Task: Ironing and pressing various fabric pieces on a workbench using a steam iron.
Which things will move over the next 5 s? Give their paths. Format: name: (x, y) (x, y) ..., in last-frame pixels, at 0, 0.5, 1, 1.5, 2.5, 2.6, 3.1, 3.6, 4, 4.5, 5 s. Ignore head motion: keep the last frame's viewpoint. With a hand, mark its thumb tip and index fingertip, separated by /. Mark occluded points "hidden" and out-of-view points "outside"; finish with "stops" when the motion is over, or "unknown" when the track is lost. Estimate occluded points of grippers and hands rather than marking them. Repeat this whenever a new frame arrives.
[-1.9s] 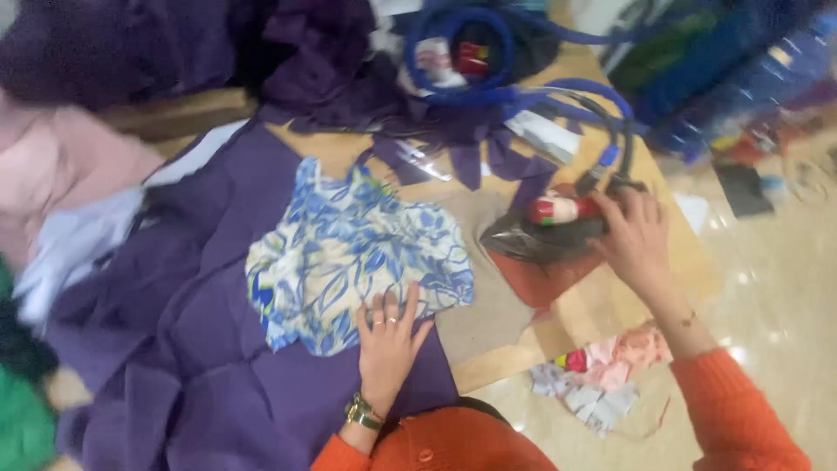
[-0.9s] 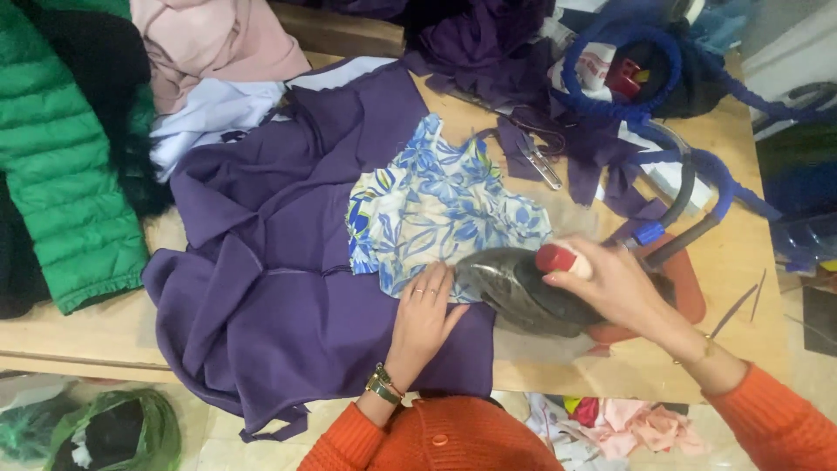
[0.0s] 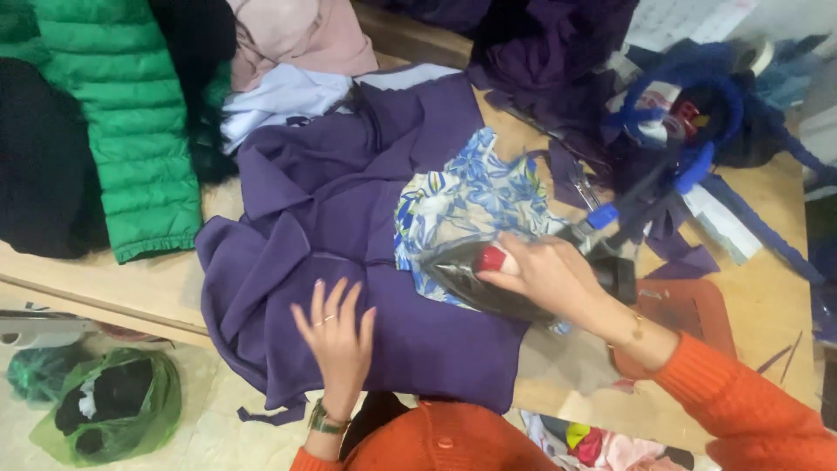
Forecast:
steam iron with red handle: (510, 277) (493, 271) (547, 288) (512, 272) (537, 279) (561, 286) (627, 315) (682, 333) (692, 335) stops
blue and white floral cloth: (468, 209) (468, 209) (468, 209) (468, 209) (468, 209) (468, 209) (468, 209) (522, 233) (512, 121) stops
purple garment: (347, 249) (347, 249) (347, 249) (347, 249) (347, 249) (347, 249) (347, 249) (347, 249) (347, 249) (346, 243) (312, 233)
left hand: (370, 308)/(358, 288) (349, 312)/(340, 293) (331, 320)/(320, 304) (350, 311)/(343, 294) (402, 257)/(394, 238) (412, 252)/(400, 232) (422, 241)/(406, 222) (497, 139)/(481, 150) (517, 240)/(515, 207) (385, 333)/(382, 309) (312, 319)/(318, 321)
right hand: (483, 278)/(508, 241) (460, 275)/(492, 239) (521, 283)/(548, 248) (484, 266)/(515, 241) (513, 274)/(540, 249) (548, 279)/(572, 255) (621, 306)/(640, 287) (677, 325)/(698, 303) (644, 322)/(646, 293) (508, 278)/(499, 270) (458, 237)/(462, 241)

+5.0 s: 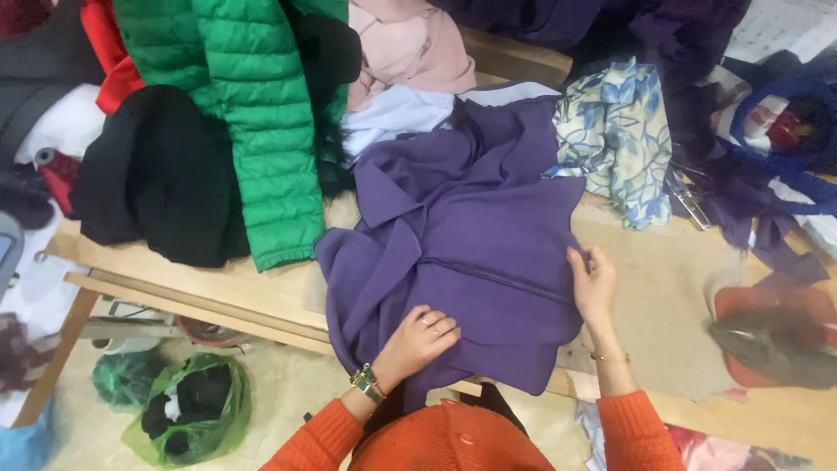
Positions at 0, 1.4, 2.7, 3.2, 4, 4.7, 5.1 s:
purple garment: (451, 249) (474, 245) (470, 246) (477, 242) (479, 256) (481, 247) (471, 252)
left hand: (448, 331)/(456, 333) (470, 360)/(453, 357) (441, 218)/(425, 219) (471, 356)/(477, 356) (478, 243)/(469, 226) (528, 292)/(527, 279) (507, 326)/(480, 270)
right hand: (571, 251)/(574, 255) (548, 342)/(558, 338) (614, 258)/(614, 268) (577, 344)/(581, 341) (596, 284)/(592, 286) (599, 260)/(602, 242) (566, 240)/(572, 244)

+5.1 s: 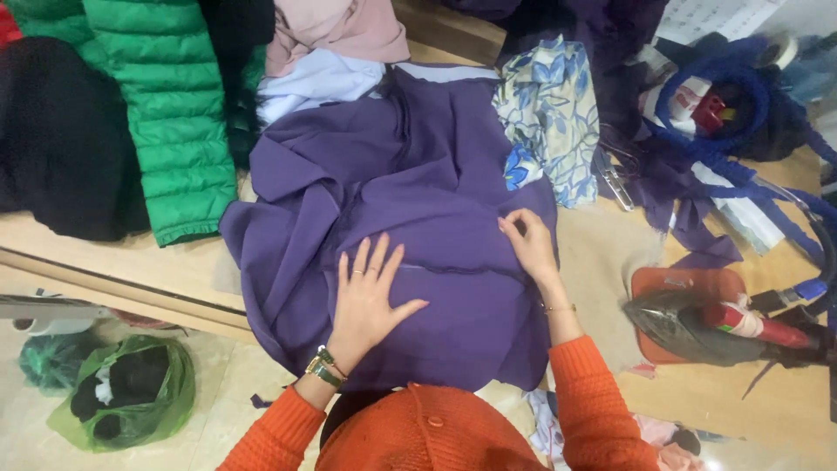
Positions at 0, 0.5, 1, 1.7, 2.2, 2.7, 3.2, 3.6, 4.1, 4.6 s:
blue and white floral cloth: (549, 118) (549, 118) (549, 118) (549, 118) (542, 116) (670, 152) (714, 310) (577, 299) (507, 297) (465, 299)
left hand: (426, 304)/(401, 248) (428, 306)/(405, 261) (484, 315)/(463, 265) (506, 328)/(493, 277) (503, 322)/(499, 275) (502, 319)/(498, 272) (493, 323)/(493, 275) (483, 326)/(481, 276) (465, 334)/(463, 281) (447, 322)/(443, 278)
right hand: (499, 220)/(505, 224) (537, 259)/(533, 243) (500, 291)/(501, 275) (513, 285)/(513, 260) (569, 150)/(579, 155) (805, 130)/(796, 138) outside (520, 293)/(514, 284) (442, 295)/(432, 278) (467, 297)/(471, 273)

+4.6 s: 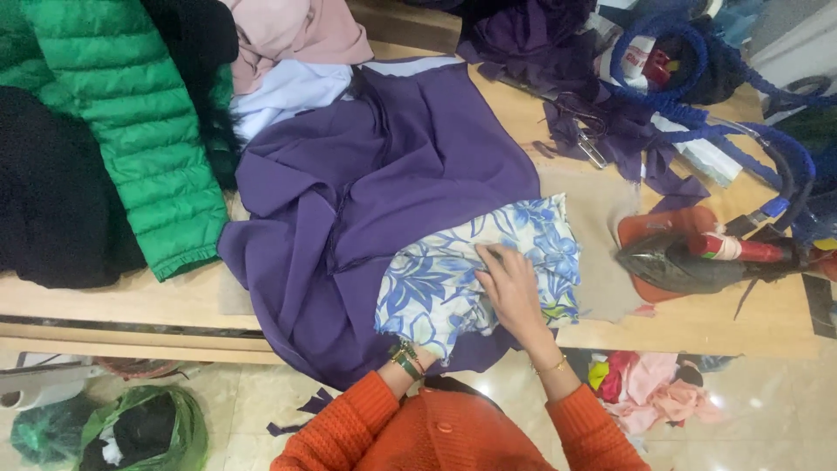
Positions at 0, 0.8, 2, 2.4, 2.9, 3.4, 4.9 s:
blue and white floral cloth: (477, 272) (472, 267) (473, 264) (478, 263) (495, 261) (488, 257) (520, 348)
left hand: (460, 300)/(449, 259) (420, 297)/(411, 270) (399, 287)/(391, 258) (416, 288)/(413, 266) (424, 298)/(420, 254) (412, 294)/(388, 255) (471, 371)/(464, 369)
right hand: (477, 271)/(476, 247) (440, 295)/(439, 251) (418, 291)/(414, 254) (425, 281)/(428, 252) (502, 240)/(494, 245) (413, 287)/(414, 253) (556, 365)/(551, 340)

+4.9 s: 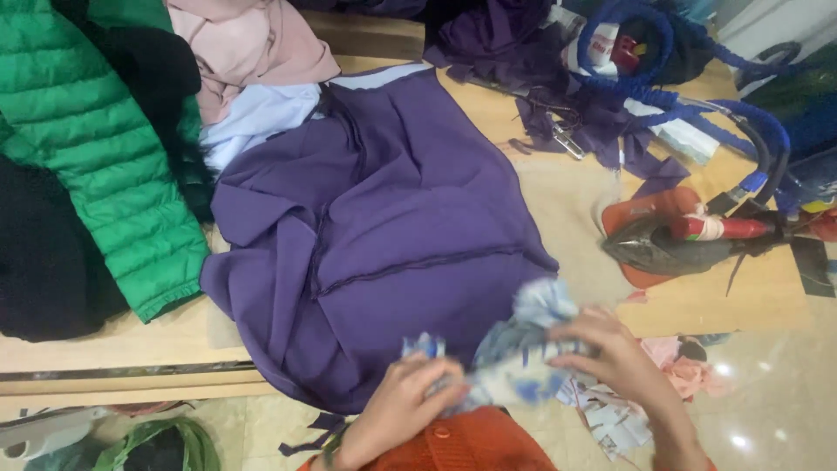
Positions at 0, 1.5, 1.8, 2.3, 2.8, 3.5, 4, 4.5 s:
steam iron with red handle: (691, 239) (691, 239) (691, 239) (691, 239) (691, 239) (691, 239) (680, 239) (573, 255)
blue and white floral cloth: (507, 360) (449, 306) (482, 336) (450, 301) (456, 307) stops
left hand: (464, 386)/(457, 383) (355, 303)/(357, 306) (358, 365)/(365, 369) (360, 275)/(351, 260) (479, 298)/(460, 255) (490, 290)/(473, 252) (496, 287)/(482, 247) (506, 297)/(466, 255)
right hand: (550, 367)/(543, 342) (517, 290)/(515, 285) (628, 306)/(629, 295) (533, 220)/(536, 200) (486, 276)/(485, 248) (554, 283)/(562, 255) (673, 245)/(683, 228) (574, 254)/(572, 222)

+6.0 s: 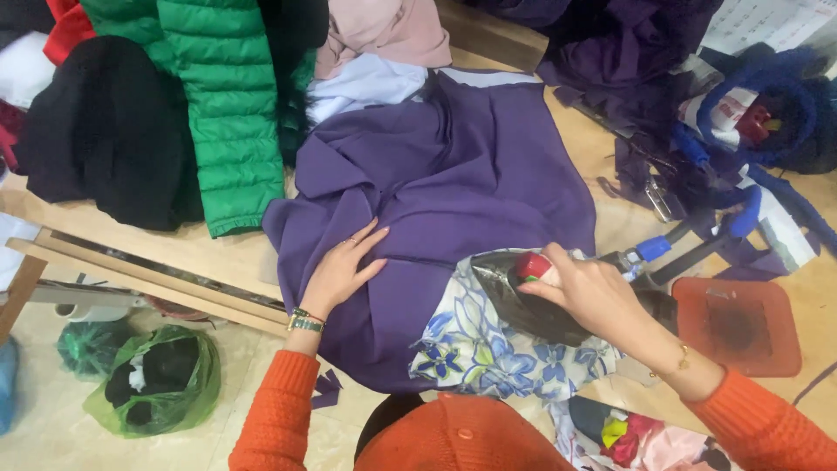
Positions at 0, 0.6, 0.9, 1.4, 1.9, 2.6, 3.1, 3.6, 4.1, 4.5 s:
steam iron with red handle: (556, 294) (530, 292) (514, 293) (519, 291) (517, 291) (597, 298) (730, 335) (771, 331) (758, 339) (758, 339)
blue and white floral cloth: (504, 334) (504, 334) (504, 334) (504, 334) (504, 334) (504, 334) (504, 334) (534, 314) (564, 315) (652, 167)
left hand: (383, 261)/(388, 230) (428, 288)/(432, 253) (412, 298)/(417, 232) (406, 303)/(415, 230) (357, 269)/(353, 242) (504, 328)/(497, 275) (505, 321)/(497, 270) (431, 269)/(425, 259) (480, 331)/(489, 334) (470, 332)/(471, 292)
right hand: (524, 292)/(547, 266) (505, 285)/(530, 261) (491, 281)/(521, 266) (498, 279)/(528, 265) (486, 280)/(517, 262) (572, 296)/(594, 270) (725, 305)/(722, 293) (789, 299)/(772, 297) (488, 334)/(473, 281) (742, 88)/(759, 59)

